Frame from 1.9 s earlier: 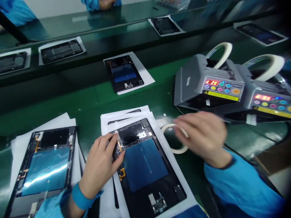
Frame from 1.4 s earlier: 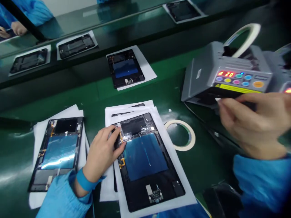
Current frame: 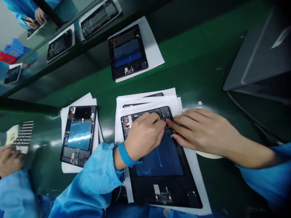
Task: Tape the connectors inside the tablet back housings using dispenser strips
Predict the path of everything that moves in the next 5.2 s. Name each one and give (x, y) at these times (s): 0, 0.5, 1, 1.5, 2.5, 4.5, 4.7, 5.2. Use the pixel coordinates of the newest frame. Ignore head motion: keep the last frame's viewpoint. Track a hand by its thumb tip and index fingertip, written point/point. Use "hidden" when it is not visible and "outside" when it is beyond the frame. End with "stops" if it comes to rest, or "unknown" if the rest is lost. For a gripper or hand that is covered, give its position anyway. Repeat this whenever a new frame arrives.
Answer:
black tablet back housing on paper sheet: (157, 157) (160, 157) (159, 158) (160, 158) (160, 159) (79, 141) stops
black tablet back housing on paper sheet: (128, 52) (128, 52) (128, 52) (128, 52) (128, 52) (128, 52) (86, 85) (105, 107)
small white tape strip: hidden (166, 116) (167, 117) (165, 119) (166, 120) hidden (98, 109) (98, 109)
left hand: (164, 125)/(161, 130) (163, 123)/(163, 127) (163, 123)/(163, 128) (164, 122)/(162, 128) (163, 123)/(162, 128) (55, 141)/(56, 133) (90, 205)/(95, 194) (76, 141)/(99, 136)
right hand: (172, 132)/(168, 121) (171, 114)/(169, 110) (174, 120)/(170, 118) (170, 120)/(169, 119) (170, 121)/(168, 121) (106, 110)/(110, 104) (96, 103)/(95, 98) unknown

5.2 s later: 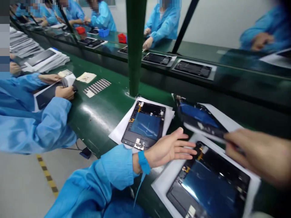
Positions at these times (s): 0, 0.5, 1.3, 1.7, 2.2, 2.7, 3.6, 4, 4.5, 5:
black tablet back housing on paper sheet: (186, 119) (223, 199) (253, 210) (242, 209) (257, 213) (244, 209) (248, 208) (247, 208) (242, 208) (237, 207)
left hand: (185, 130)/(193, 142) (245, 208)/(211, 203) (225, 186)/(204, 183) (278, 210)/(260, 200) outside/(273, 209) (271, 197)/(254, 193) (284, 202)/(270, 200) (282, 205)/(263, 202) (282, 202)/(259, 197) (269, 196)/(255, 194)

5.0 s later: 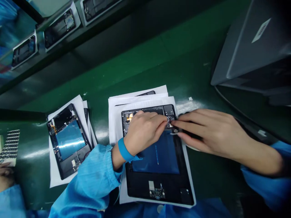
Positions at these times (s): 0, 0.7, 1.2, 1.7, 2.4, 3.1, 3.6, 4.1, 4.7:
black tablet back housing on paper sheet: (156, 154) (155, 154) (155, 154) (155, 153) (151, 151) (150, 149) (151, 151) (156, 153) (152, 155)
small white tape strip: (173, 133) (171, 115) (168, 117) (168, 120) (169, 123) (168, 119) (169, 120) (169, 120) hidden
small white tape strip: hidden hidden hidden hidden hidden hidden outside (170, 146) (107, 123)
left hand: (166, 121)/(165, 124) (166, 122)/(163, 125) (166, 122)/(163, 125) (166, 122)/(163, 125) (166, 118)/(161, 123) (164, 116)/(157, 121) (171, 134)/(164, 135) (136, 142)/(131, 123) (138, 142)/(133, 123)
right hand: (179, 130)/(174, 123) (175, 119)/(172, 116) (172, 119)/(172, 119) (173, 126)/(171, 123) (192, 125)/(182, 121) (243, 138)/(243, 132) outside (179, 138)/(177, 136) (135, 118)/(132, 118)

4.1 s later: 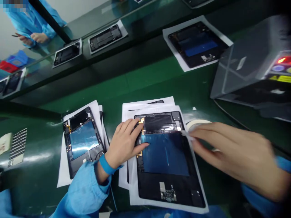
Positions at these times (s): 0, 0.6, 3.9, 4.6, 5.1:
black tablet back housing on paper sheet: (165, 157) (164, 156) (73, 141) stops
black tablet back housing on paper sheet: (198, 44) (198, 44) (198, 44) (144, 65) (140, 67)
small white tape strip: (186, 134) (137, 120) (59, 125) stops
small white tape strip: hidden hidden (247, 121) (171, 120) (183, 121)
left hand: (148, 143)/(143, 125) (149, 143)/(145, 125) (153, 152)/(153, 144) (146, 84)/(145, 83) (140, 80)/(144, 80)
right hand: (190, 137)/(188, 136) (148, 121)/(145, 120) (252, 127)/(256, 118) (176, 123)/(170, 117) (186, 122)/(182, 115)

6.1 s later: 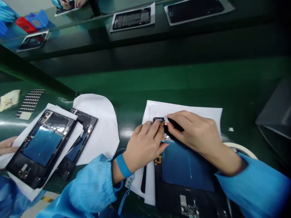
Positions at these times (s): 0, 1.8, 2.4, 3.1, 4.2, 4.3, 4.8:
black tablet back housing on paper sheet: (189, 170) (215, 169) (223, 170) (222, 172) (236, 153) (243, 151) (257, 151)
small white tape strip: outside outside outside outside (225, 138) (225, 138) (223, 140)
left hand: (167, 142)/(162, 125) (172, 135)/(167, 115) (172, 132)/(166, 112) (172, 133)/(167, 114) (212, 132)/(202, 137) (212, 134)/(205, 137) (214, 137)/(209, 135)
right hand: (169, 119)/(167, 116) outside outside outside (229, 139)/(213, 129) (229, 138)/(213, 129) (222, 139)/(207, 128)

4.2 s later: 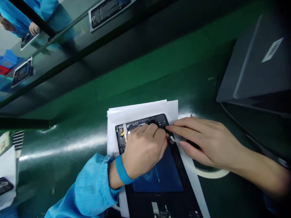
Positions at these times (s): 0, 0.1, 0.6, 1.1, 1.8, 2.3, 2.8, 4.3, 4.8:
black tablet back housing on paper sheet: (154, 170) (154, 169) (157, 168) (155, 173) (153, 172) (153, 176) (150, 169) (152, 168) (154, 174)
small white tape strip: (173, 139) (172, 140) (172, 141) (169, 146) (170, 150) (170, 150) (167, 129) (165, 131) (165, 132)
right hand: (178, 139)/(167, 129) (178, 138)/(167, 130) (174, 139)/(163, 129) (172, 145)/(166, 134) (172, 148)/(165, 138) (173, 149)/(163, 140) (171, 131)/(166, 127) (174, 135)/(167, 132) (173, 141)/(170, 138)

